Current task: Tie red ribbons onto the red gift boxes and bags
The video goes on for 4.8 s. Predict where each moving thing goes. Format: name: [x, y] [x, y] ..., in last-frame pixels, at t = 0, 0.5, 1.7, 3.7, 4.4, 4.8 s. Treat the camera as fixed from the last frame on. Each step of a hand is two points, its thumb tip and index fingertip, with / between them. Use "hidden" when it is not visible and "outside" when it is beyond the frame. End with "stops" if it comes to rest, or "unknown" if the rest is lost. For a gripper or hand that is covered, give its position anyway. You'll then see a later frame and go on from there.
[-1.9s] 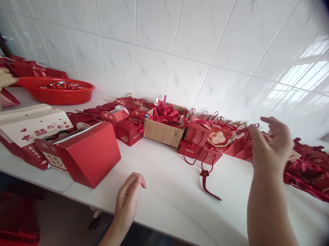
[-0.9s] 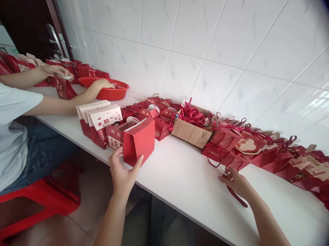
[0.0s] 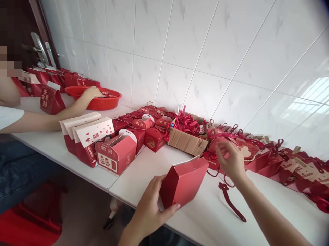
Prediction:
plain red gift box: [184, 182] [188, 186] [189, 190] [186, 192] stops
white printed folded card: hidden hidden hidden [205, 151] [193, 162] [186, 170]
dark red handle strap: hidden hidden hidden [194, 137] [198, 192] [200, 191]
left hand: [175, 202]/[172, 177] [174, 206]/[170, 179] [172, 208]/[171, 181] [171, 194]/[160, 171] [182, 165]/[173, 153] unknown

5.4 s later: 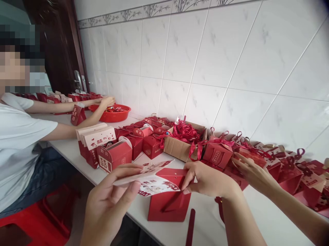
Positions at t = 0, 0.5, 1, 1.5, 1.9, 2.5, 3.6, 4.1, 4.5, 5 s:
white printed folded card: [149, 179] [171, 182] [174, 186] [172, 183] [166, 182] [167, 183] [169, 183] [170, 184] [171, 186] [168, 190]
dark red handle strap: [174, 200] [180, 203] [193, 204] [183, 206] [170, 207] [170, 192] hidden [185, 187] [169, 184] [160, 195]
left hand: [137, 180]/[137, 172] [172, 181]/[168, 159] [173, 184]/[168, 175] [164, 180]/[158, 165] [159, 181]/[152, 167] [160, 182]/[161, 177] [164, 175]/[162, 173] [165, 180]/[163, 180] [161, 184]/[161, 176] [161, 186]/[160, 181]
right hand: [186, 189]/[177, 197] [188, 195]/[183, 195] [197, 194]/[194, 197] [191, 197]/[187, 200] [181, 195]/[178, 199] [179, 186]/[176, 186] [179, 186]/[177, 189] [189, 178]/[186, 180] [185, 175]/[188, 171] [184, 172]/[183, 165]

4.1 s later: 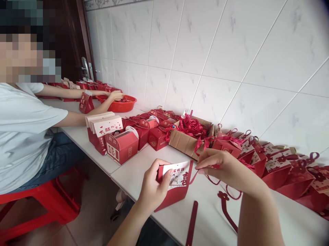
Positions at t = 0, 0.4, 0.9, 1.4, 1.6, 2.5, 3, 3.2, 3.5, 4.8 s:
plain red gift box: [174, 187] [175, 189] [174, 191] [172, 193] [171, 197] [170, 196] [173, 196] [171, 196] [171, 195] [172, 204]
white printed folded card: [176, 175] [177, 178] [175, 181] [173, 187] [172, 190] [171, 186] [173, 186] [173, 186] [174, 186] [175, 201]
dark red handle strap: [192, 179] [177, 175] [168, 185] [160, 200] [157, 204] [154, 221] [155, 222] [158, 214] [158, 214] [150, 210]
left hand: [172, 171]/[169, 171] [167, 174]/[168, 167] [168, 177]/[167, 172] [170, 183]/[175, 174] [170, 186]/[179, 176] [172, 188]/[176, 189] [168, 184]/[174, 187] [167, 184]/[172, 172] [168, 183]/[169, 170] [129, 222]/[130, 216]
right hand: [197, 172]/[193, 173] [194, 168]/[198, 165] [194, 165]/[194, 158] [183, 189]/[183, 189] [177, 188]/[176, 191] [174, 194]/[176, 194] [176, 190]/[174, 191] [183, 182]/[178, 181] [181, 181]/[178, 180] [180, 193]/[185, 194]

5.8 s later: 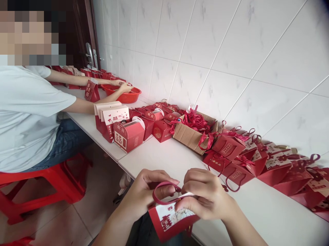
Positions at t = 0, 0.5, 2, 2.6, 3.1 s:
plain red gift box: [172, 219] [173, 219] [172, 178] [169, 172] [304, 109]
white printed folded card: [174, 213] [174, 212] [173, 175] [172, 169] [328, 120]
dark red handle strap: [160, 193] [160, 195] [167, 195] [158, 179] outside
left hand: [177, 190]/[180, 188] [171, 193]/[181, 189] [170, 186]/[177, 185] [161, 172]/[155, 154] [163, 159]/[152, 142]
right hand: [178, 208]/[186, 204] [177, 208]/[186, 201] [178, 186]/[178, 180] [177, 182]/[180, 167] [312, 133]/[318, 132]

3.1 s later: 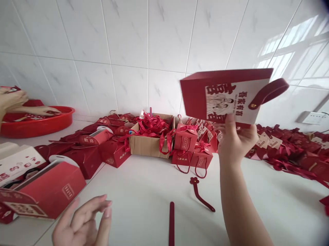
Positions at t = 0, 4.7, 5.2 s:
right hand: [229, 117]/[233, 114] [145, 135]/[147, 132] [145, 126]/[148, 124]

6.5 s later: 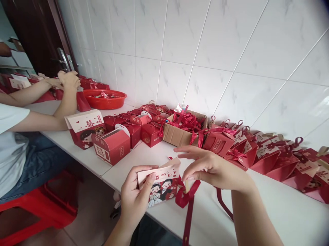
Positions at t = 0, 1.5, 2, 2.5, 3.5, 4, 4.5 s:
red gift box with cartoon couple and cream flap: [160, 184] [154, 184] stops
gold strap: [187, 185] [158, 186] [159, 185] [159, 185] [154, 187] stops
red satin ribbon: [185, 195] [158, 206] stops
right hand: [190, 174]/[183, 185] [164, 173]/[160, 176] [166, 169]/[160, 173] [167, 169]/[160, 172] [162, 167]/[159, 170] [160, 169]/[158, 172] [163, 170]/[159, 173]

